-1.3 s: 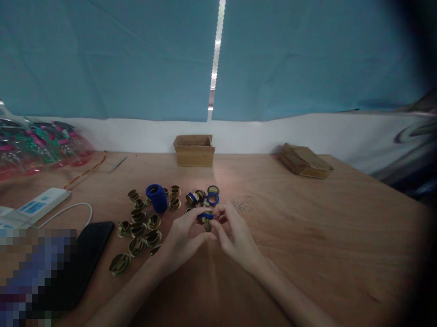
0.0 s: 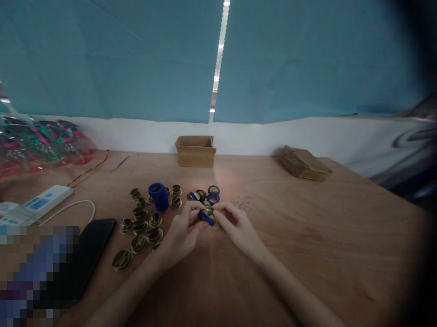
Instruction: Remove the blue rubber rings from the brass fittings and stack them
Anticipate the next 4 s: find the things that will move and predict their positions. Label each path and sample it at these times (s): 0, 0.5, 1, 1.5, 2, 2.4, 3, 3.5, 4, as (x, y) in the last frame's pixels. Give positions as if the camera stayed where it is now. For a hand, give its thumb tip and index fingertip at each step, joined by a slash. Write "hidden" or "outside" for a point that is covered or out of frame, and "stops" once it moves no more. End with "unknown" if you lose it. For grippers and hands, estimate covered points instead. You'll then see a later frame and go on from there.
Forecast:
brass fitting: (208, 213) (215, 212) (214, 211) (212, 214) (212, 213) (212, 212) (208, 219) (211, 224) (210, 218)
blue rubber ring: (206, 218) (204, 216) (151, 182) (158, 185) stops
left hand: (207, 221)/(205, 210) (202, 211)/(197, 211) (149, 177)/(145, 179) (154, 181)/(150, 185) (155, 180)/(151, 181) (212, 228)/(214, 204) (211, 227)/(213, 209) (216, 235)/(216, 210) (211, 228)/(212, 207)
right hand: (215, 210)/(213, 211) (218, 207)/(220, 214) (217, 207)/(221, 213) (214, 208)/(220, 216) (213, 210)/(219, 216) (209, 217)/(221, 218) (210, 214)/(217, 224) (214, 221)/(226, 233) (223, 207)/(226, 220)

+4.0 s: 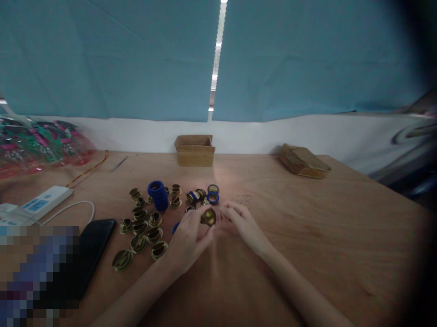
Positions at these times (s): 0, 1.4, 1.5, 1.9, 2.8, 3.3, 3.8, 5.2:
brass fitting: (209, 217) (191, 257) (180, 256) (170, 254) stops
brass fitting: (190, 210) (190, 210) (190, 210) (190, 210) (196, 206) (205, 210) (206, 211) (211, 215)
blue rubber ring: (191, 214) (191, 214) (191, 214) (191, 214) (203, 207) (206, 208) stops
left hand: (211, 227)/(211, 206) (189, 263)/(191, 246) (180, 260)/(181, 250) (180, 255)/(175, 240) (197, 208)/(200, 199) (209, 214)/(204, 205) (213, 219)/(201, 210) (213, 228)/(213, 204)
right hand: (221, 206)/(225, 218) (224, 203)/(223, 212) (224, 204)/(220, 215) (227, 207)/(223, 217) (224, 213)/(221, 219) (212, 220)/(209, 209) (215, 220)/(212, 205) (220, 216)/(217, 205)

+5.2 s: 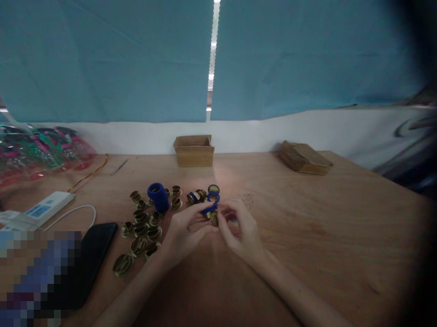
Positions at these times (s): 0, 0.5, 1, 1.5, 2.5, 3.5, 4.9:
brass fitting: (212, 216) (211, 215) (211, 218) (211, 218) (201, 206) (216, 209) (214, 214)
blue rubber ring: (209, 209) (208, 208) (210, 212) (210, 212) (199, 207) (178, 198) (155, 188)
left hand: (214, 228)/(214, 205) (213, 224)/(213, 204) (210, 224)/(215, 206) (211, 225)/(215, 206) (199, 210)/(201, 196) (175, 193)/(177, 185) (181, 191)/(181, 189)
right hand: (221, 216)/(217, 206) (219, 216)/(216, 206) (220, 214)/(219, 212) (221, 214)/(219, 214) (222, 212)/(215, 205) (219, 203)/(222, 212) (215, 207)/(221, 215)

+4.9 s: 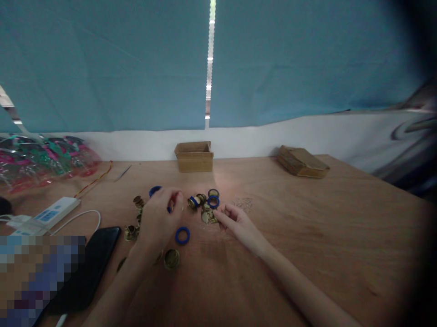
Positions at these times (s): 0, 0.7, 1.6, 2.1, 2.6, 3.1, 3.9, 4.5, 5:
brass fitting: (212, 217) (209, 216) (205, 219) (215, 245) (204, 224) (145, 180) hidden hidden hidden
left hand: (181, 195)/(180, 194) (208, 214)/(211, 214) (206, 213)/(207, 213) (223, 247)/(229, 246) (211, 226)/(213, 221) (150, 181)/(145, 172) (187, 219)/(184, 216) (180, 218)/(178, 221) (186, 212)/(187, 213)
right hand: (213, 210)/(219, 218) (210, 218)/(216, 223) (225, 201)/(230, 213) (249, 198)/(248, 200) (247, 199)/(246, 200) (245, 199)/(244, 201) (240, 198)/(239, 201) (206, 222)/(198, 208) (194, 222)/(190, 206)

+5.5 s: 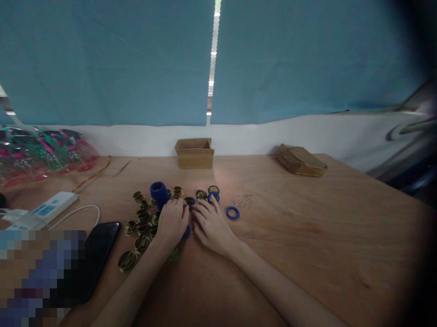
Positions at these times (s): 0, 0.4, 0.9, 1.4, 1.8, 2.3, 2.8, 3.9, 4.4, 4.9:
brass fitting: (189, 203) (189, 202) (191, 201) (202, 200) (206, 205) (210, 205) (216, 202) stops
blue rubber ring: (190, 202) (190, 202) (192, 201) (203, 200) (208, 205) (192, 198) (190, 210) (190, 207) (189, 217) (174, 203)
left hand: (187, 206)/(186, 209) (189, 210)/(190, 205) (189, 204)/(191, 203) (201, 208)/(198, 207) (207, 212)/(198, 195) (197, 204)/(194, 188) (198, 215)/(191, 207) (194, 209)/(190, 205) (195, 209)/(191, 217) (188, 200)/(183, 203)
right hand: (196, 223)/(189, 214) (200, 219)/(195, 213) (206, 211)/(204, 209) (206, 213)/(206, 196) (209, 216)/(207, 197) (212, 211)/(210, 198) (217, 207)/(215, 196) (213, 210)/(214, 199) stops

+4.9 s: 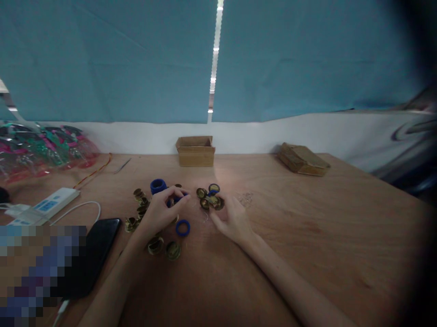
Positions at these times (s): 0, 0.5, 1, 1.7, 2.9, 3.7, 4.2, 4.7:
brass fitting: (215, 202) (215, 203) (215, 202) (209, 204) (200, 207) (204, 209) stops
blue rubber ring: (174, 200) (155, 181) stops
left hand: (188, 197)/(184, 200) (165, 180)/(158, 175) (167, 183)/(164, 177) (206, 211)/(203, 193) (205, 211)/(199, 200) (205, 215)/(207, 201) (197, 216)/(205, 199) (199, 215)/(205, 202)
right hand: (214, 209)/(214, 198) (213, 209)/(213, 199) (213, 209)/(214, 199) (212, 211)/(210, 200) (211, 214)/(208, 212) (214, 207)/(211, 208) (205, 217)/(206, 210) (208, 212)/(206, 207)

